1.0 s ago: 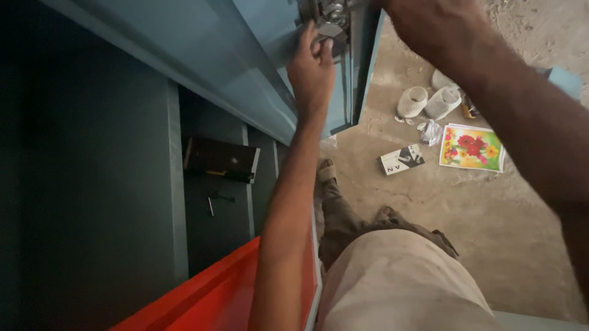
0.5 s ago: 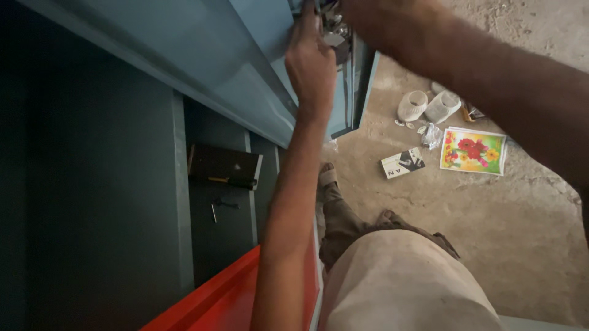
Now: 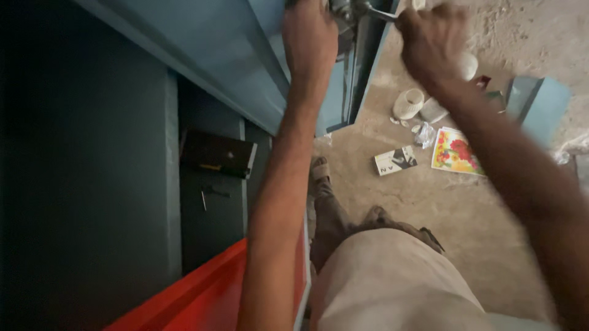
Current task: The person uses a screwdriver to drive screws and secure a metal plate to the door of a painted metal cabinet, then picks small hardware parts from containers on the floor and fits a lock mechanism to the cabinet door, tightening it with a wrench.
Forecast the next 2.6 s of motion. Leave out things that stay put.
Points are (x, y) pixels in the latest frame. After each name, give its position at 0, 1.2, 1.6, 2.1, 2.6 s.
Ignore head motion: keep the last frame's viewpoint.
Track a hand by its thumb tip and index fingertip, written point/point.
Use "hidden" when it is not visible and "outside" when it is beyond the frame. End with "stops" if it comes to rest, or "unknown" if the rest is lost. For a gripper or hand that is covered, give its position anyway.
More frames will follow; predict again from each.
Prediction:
silver open-ended wrench: (385, 16) (404, 56) (408, 36) hidden hidden
left hand: (325, 8)/outside (350, 9)/(351, 17) (344, 13)/(356, 11) (327, 30)/(323, 19) outside
right hand: (398, 23)/(398, 22) (403, 73)/(404, 66) (414, 53)/(414, 42) unknown

